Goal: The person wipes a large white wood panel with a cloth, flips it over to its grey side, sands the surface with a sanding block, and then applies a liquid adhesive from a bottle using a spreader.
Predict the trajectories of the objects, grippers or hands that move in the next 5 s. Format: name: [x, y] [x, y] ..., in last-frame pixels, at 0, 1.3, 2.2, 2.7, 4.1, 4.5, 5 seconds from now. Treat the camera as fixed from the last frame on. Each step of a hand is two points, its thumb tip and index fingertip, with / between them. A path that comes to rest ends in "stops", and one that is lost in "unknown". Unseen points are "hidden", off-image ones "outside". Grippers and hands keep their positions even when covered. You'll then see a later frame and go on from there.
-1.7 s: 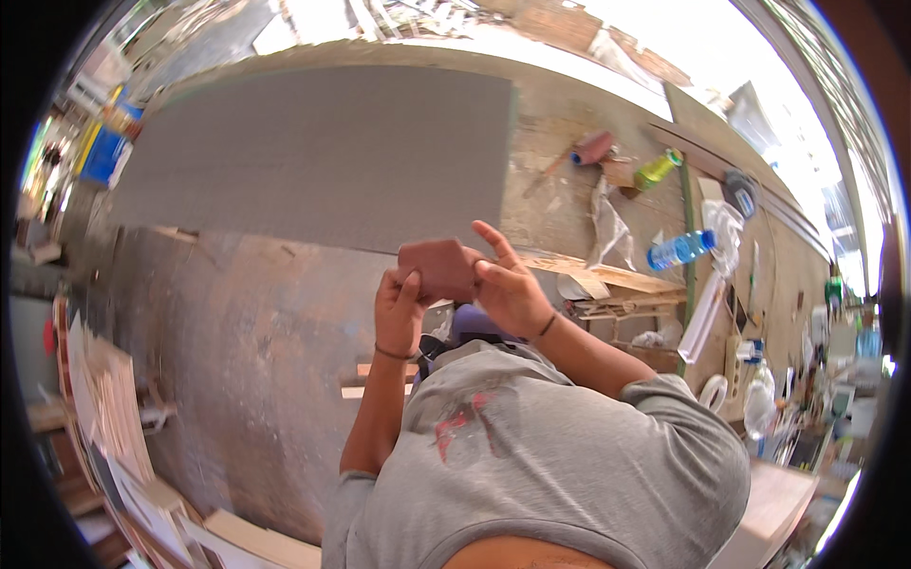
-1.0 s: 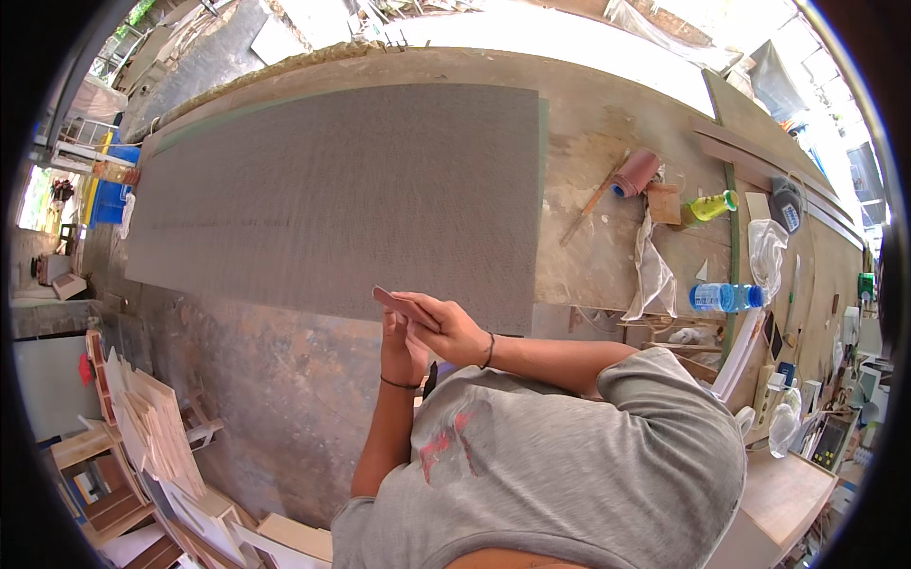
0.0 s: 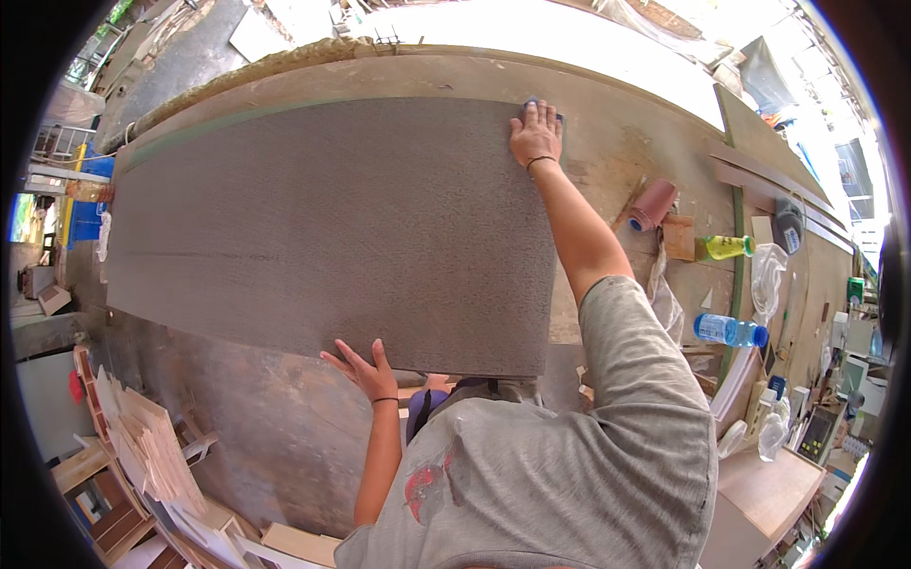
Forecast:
blue sanding block with red sandpaper: [538, 112] [528, 247] [401, 122] [268, 173] [213, 204] [338, 217] [131, 342]
large grey laminate sheet: [327, 228] [275, 229] [275, 231] [249, 244] [192, 243] stops
left hand: [381, 342]/[332, 343] [248, 310]/[241, 317] [195, 319]/[186, 325] [176, 314]/[170, 324] [196, 406]/[203, 406] [124, 328]/[130, 336] [124, 301]/[124, 304]
right hand: [500, 125]/[512, 105] [507, 254]/[530, 234] [384, 147]/[396, 126] [280, 200]/[286, 181] [221, 233]/[219, 214] [327, 215]/[347, 201] [144, 326]/[140, 319]

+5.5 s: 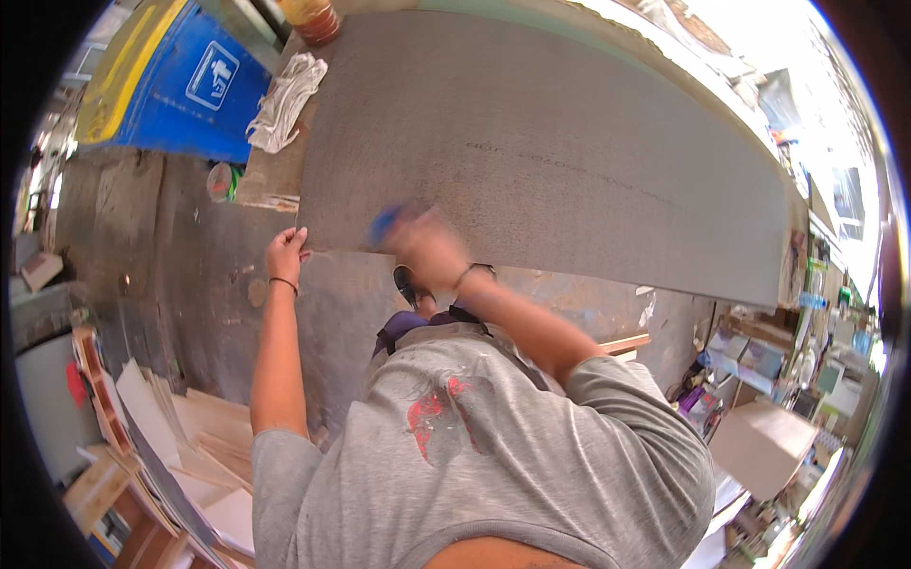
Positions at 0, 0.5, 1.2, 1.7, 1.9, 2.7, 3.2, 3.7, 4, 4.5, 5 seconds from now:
blue sanding block with red sandpaper: [390, 226] [409, 185] [635, 173] [359, 252] [548, 44] [362, 308] [356, 166] [412, 4] outside stops
large grey laminate sheet: [548, 164] [572, 163] [592, 150] [540, 138] [540, 138] [540, 138] [540, 138] [540, 138] [540, 138] [630, 171] [645, 173]
left hand: [302, 229]/[299, 228] [299, 218]/[301, 210] [317, 208]/[304, 195] [308, 224]/[306, 220] [324, 228]/[312, 223] [275, 244]/[290, 242] [331, 235]/[329, 223] [353, 238]/[334, 212] [358, 237]/[342, 221] [343, 216]/[333, 203] [338, 186]/[330, 173]
right hand: [429, 251]/[414, 240] [423, 226]/[417, 213] [631, 192]/[632, 182] [397, 224]/[375, 212] [547, 76]/[536, 71] [374, 290]/[352, 290] [369, 170]/[360, 161] outside [381, 4]/outside [640, 256]/[659, 274] [625, 246]/[642, 265]

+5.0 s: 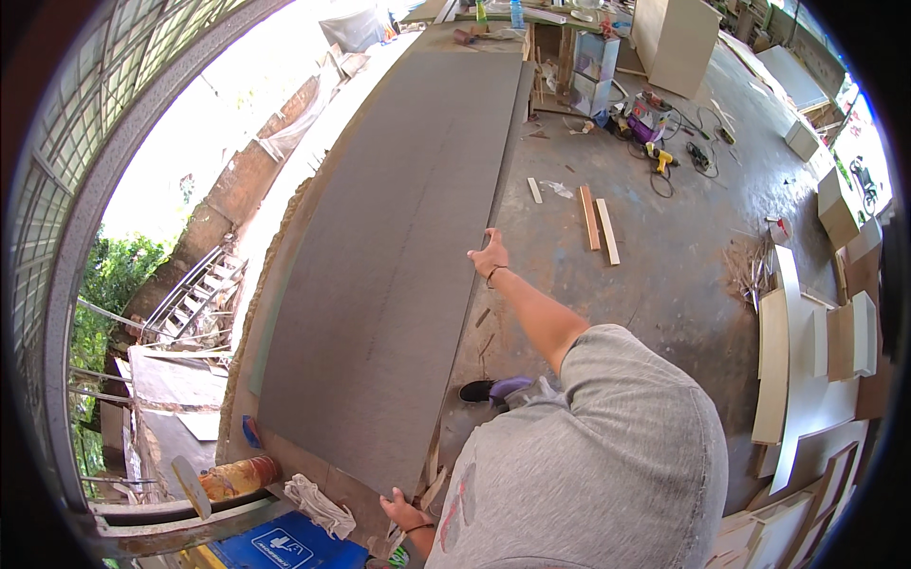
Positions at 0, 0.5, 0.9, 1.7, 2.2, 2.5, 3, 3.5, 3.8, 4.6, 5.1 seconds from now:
large grey laminate sheet: [401, 235] [388, 233] [390, 244] [384, 278] [387, 280] [383, 283] [376, 241] [375, 245] [379, 242] [375, 252] [373, 306]
long green panel: [268, 334] [268, 334] [268, 334] [268, 334] [268, 334] [268, 334] [268, 334] [268, 334] [268, 334] [268, 334] [443, 334]
left hand: [394, 489]/[385, 491] [360, 469]/[355, 466] [370, 463]/[361, 463] [399, 475]/[388, 474] [397, 474]/[389, 472] [396, 474]/[385, 473] [384, 473]/[381, 476] stops
right hand: [469, 253]/[488, 233] [451, 243]/[462, 222] [459, 248]/[468, 231] [466, 255]/[473, 243] [468, 250]/[473, 250] [464, 256]/[471, 249] [454, 264]/[463, 254] [446, 269]/[455, 268] [450, 268]/[458, 266] [440, 274]/[443, 277] [466, 270]/[469, 271]

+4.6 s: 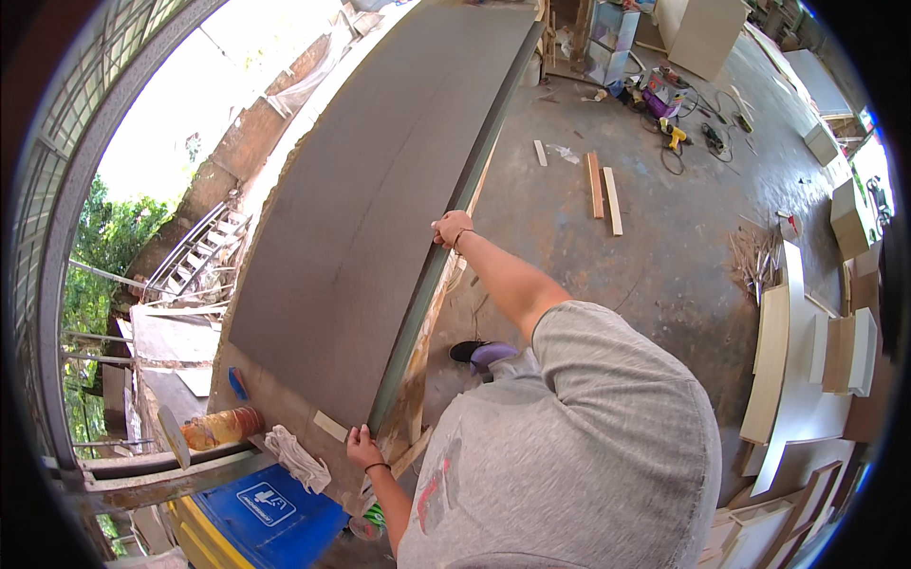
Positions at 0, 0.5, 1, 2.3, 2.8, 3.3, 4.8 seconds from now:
large grey laminate sheet: [370, 199] [364, 254] [361, 225] [378, 179] [371, 187] [372, 185] [373, 174]
large grey laminate sheet: hidden hidden hidden [438, 214] [437, 215] [444, 200] [434, 194]
long green panel: [430, 277] [433, 285] [429, 268] [451, 218] [451, 218] [451, 218] [444, 214]
left hand: [363, 424]/[357, 424] [362, 426]/[356, 426] [354, 428]/[348, 425] [333, 415]/[338, 420] [344, 403]/[342, 411] [336, 402]/[328, 409] [299, 408]/[313, 400]
right hand: [433, 224]/[436, 228] [460, 222]/[463, 224] [445, 245]/[442, 241] [434, 239]/[444, 232] [421, 272]/[435, 243] [404, 244]/[418, 236] [429, 258]/[430, 255]

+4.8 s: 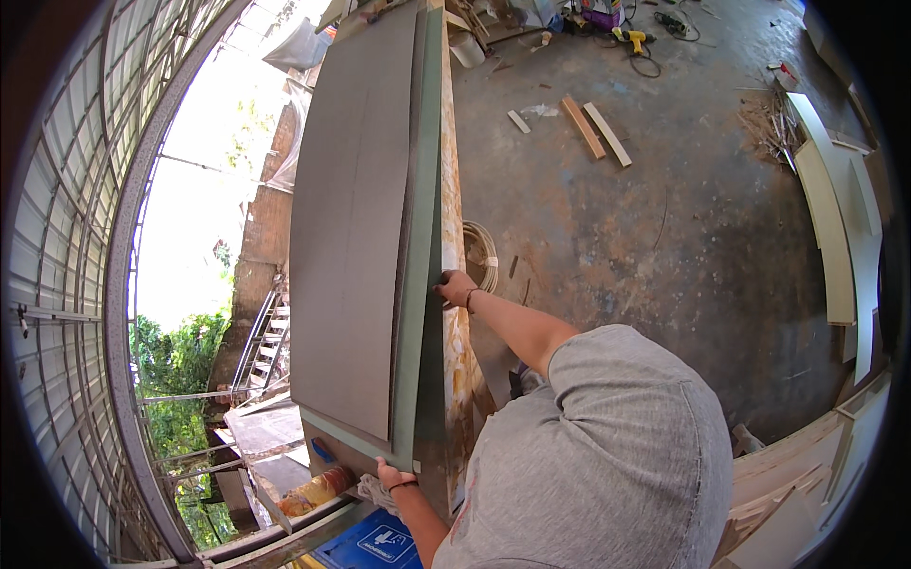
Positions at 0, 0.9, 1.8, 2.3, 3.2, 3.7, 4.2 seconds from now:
large grey laminate sheet: [352, 235] [351, 237] [356, 300] [353, 295] [355, 267] [366, 280] [369, 286]
long green panel: [423, 242] [424, 242] [408, 323] [396, 357] [379, 318] stops
left hand: [375, 456]/[387, 445] [391, 457]/[402, 453] [406, 451]/[416, 451] [414, 449]/[421, 459] [423, 438]/[418, 445] [420, 453]/[428, 457] [435, 470]/[438, 473]
right hand: [435, 283]/[437, 279] [436, 296]/[436, 295] [456, 255]/[453, 238] [455, 248]/[456, 231] [409, 306]/[418, 309] [417, 325]/[421, 329] [430, 350]/[436, 354]

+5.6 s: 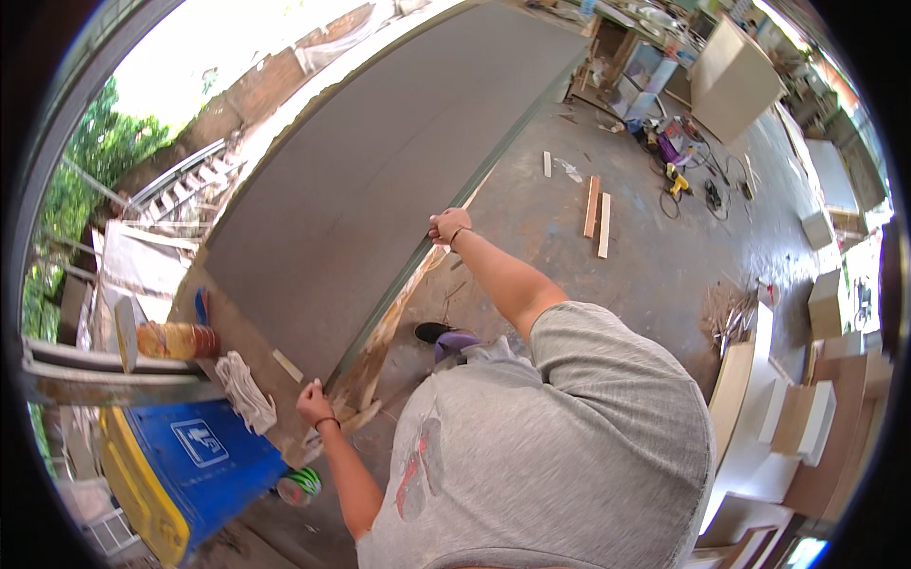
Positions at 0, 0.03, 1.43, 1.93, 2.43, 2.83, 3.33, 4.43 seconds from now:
large grey laminate sheet: [373, 178] [374, 176] [404, 144] [406, 118] [448, 78] [448, 61] [449, 67] [446, 103]
large grey laminate sheet: hidden hidden hidden [420, 188] [469, 147] [463, 116] [461, 119] hidden
left hand: [316, 381]/[315, 384] [316, 381]/[314, 384] [427, 237]/[410, 211] [446, 165]/[442, 167] [414, 167]/[415, 154] [366, 134]/[358, 135] [363, 129]/[352, 134] [448, 216]/[442, 231]
right hand: [431, 217]/[432, 220] [431, 218]/[432, 220] [551, 174]/[541, 170] [551, 109]/[543, 108] [513, 121]/[501, 111] [514, 113]/[502, 109] [520, 120]/[506, 113] [539, 114]/[529, 110]

